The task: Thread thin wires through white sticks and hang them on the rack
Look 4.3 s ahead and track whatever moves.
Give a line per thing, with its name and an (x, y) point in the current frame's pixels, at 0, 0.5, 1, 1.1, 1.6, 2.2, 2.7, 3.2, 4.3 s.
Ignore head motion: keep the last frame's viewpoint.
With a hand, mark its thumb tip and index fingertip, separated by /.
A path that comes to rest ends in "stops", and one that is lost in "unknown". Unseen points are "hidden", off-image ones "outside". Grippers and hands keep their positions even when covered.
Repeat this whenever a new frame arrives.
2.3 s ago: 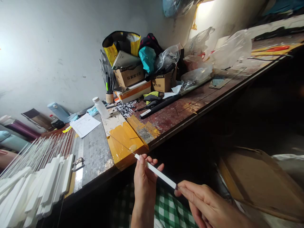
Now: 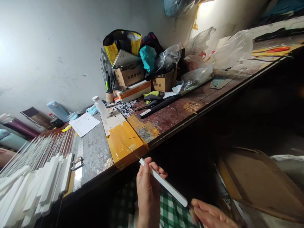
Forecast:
white stick with thin wire: (163, 182) (153, 177) (141, 178) (147, 187) (160, 191) (156, 191) (154, 193) (147, 190) (125, 204)
left hand: (147, 161)/(150, 159) (138, 157)/(142, 155) (134, 155)/(146, 153) (145, 163)/(156, 168) (161, 192)/(162, 198) (159, 193)/(159, 193) (154, 198)/(155, 194) (148, 193)/(149, 186) (122, 188)/(131, 189)

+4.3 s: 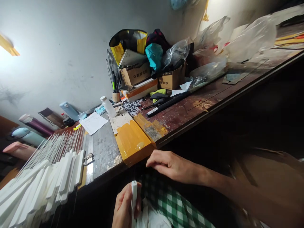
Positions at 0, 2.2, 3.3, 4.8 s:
white stick with thin wire: (134, 199) (89, 217) (133, 169) outside
white cloth: (154, 218) (154, 218) (154, 218) outside
left hand: (131, 184)/(140, 186) (88, 189)/(92, 194) (82, 218)/(100, 208) outside
right hand: (155, 165)/(146, 168) (102, 176)/(92, 178) (149, 145)/(143, 147) (153, 212)/(150, 217)

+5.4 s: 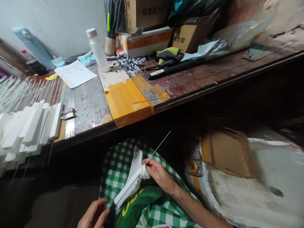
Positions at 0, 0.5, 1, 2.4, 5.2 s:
white stick with thin wire: (128, 185) (128, 186) hidden (83, 224) hidden
white cloth: (135, 173) (136, 173) (143, 166) (149, 160) (149, 160)
right hand: (144, 166)/(142, 166) (146, 164)/(145, 164) (163, 146)/(161, 148) (120, 200)/(114, 205) (38, 165)/(51, 164)

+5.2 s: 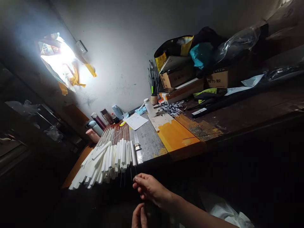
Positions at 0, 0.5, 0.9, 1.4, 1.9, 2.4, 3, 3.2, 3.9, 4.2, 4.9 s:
white stick with thin wire: hidden (170, 196) (206, 192) (233, 175) (222, 165) (221, 165) (228, 167) (228, 167) (216, 166) (218, 166) (237, 180)

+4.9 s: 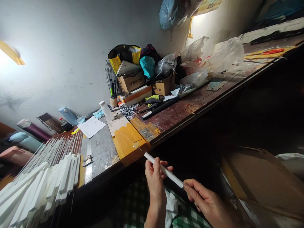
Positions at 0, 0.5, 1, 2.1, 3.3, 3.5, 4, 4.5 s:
white stick with thin wire: (164, 170) (157, 166) (155, 162) (152, 171) (161, 180) (157, 178) (140, 190) (138, 191)
left hand: (154, 156)/(155, 160) (149, 154)/(151, 159) (148, 150)/(150, 157) (148, 157)/(149, 160) (162, 182)/(164, 180) (156, 179)/(159, 178) (136, 176)/(141, 176) (134, 178)/(140, 179)
right hand: (185, 185)/(185, 194) (182, 184)/(181, 189) (178, 179)/(178, 186) (185, 209)/(191, 221) (166, 157)/(169, 163) (165, 151)/(165, 160) (148, 136)/(146, 137) (148, 142)/(148, 140)

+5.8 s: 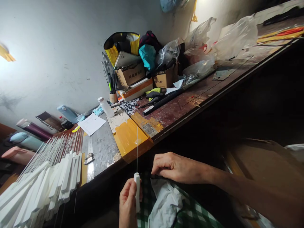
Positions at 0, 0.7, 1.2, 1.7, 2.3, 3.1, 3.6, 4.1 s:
white stick with thin wire: (137, 192) (132, 184) (137, 191) (145, 181) (165, 166) (155, 165) (162, 166) (157, 159)
left hand: (135, 180)/(140, 185) (134, 180)/(130, 177) (144, 188)/(145, 181) (142, 170)/(146, 163) (164, 165)/(171, 174) (149, 156)/(149, 152) (155, 158)/(157, 155) (150, 150)/(153, 152)
right hand: (161, 172)/(153, 179) (153, 131)/(149, 133) (166, 170)/(162, 174) (169, 173)/(164, 178) (162, 137)/(158, 140) (176, 189)/(174, 186) (184, 183)/(187, 193) (185, 176)/(185, 182)

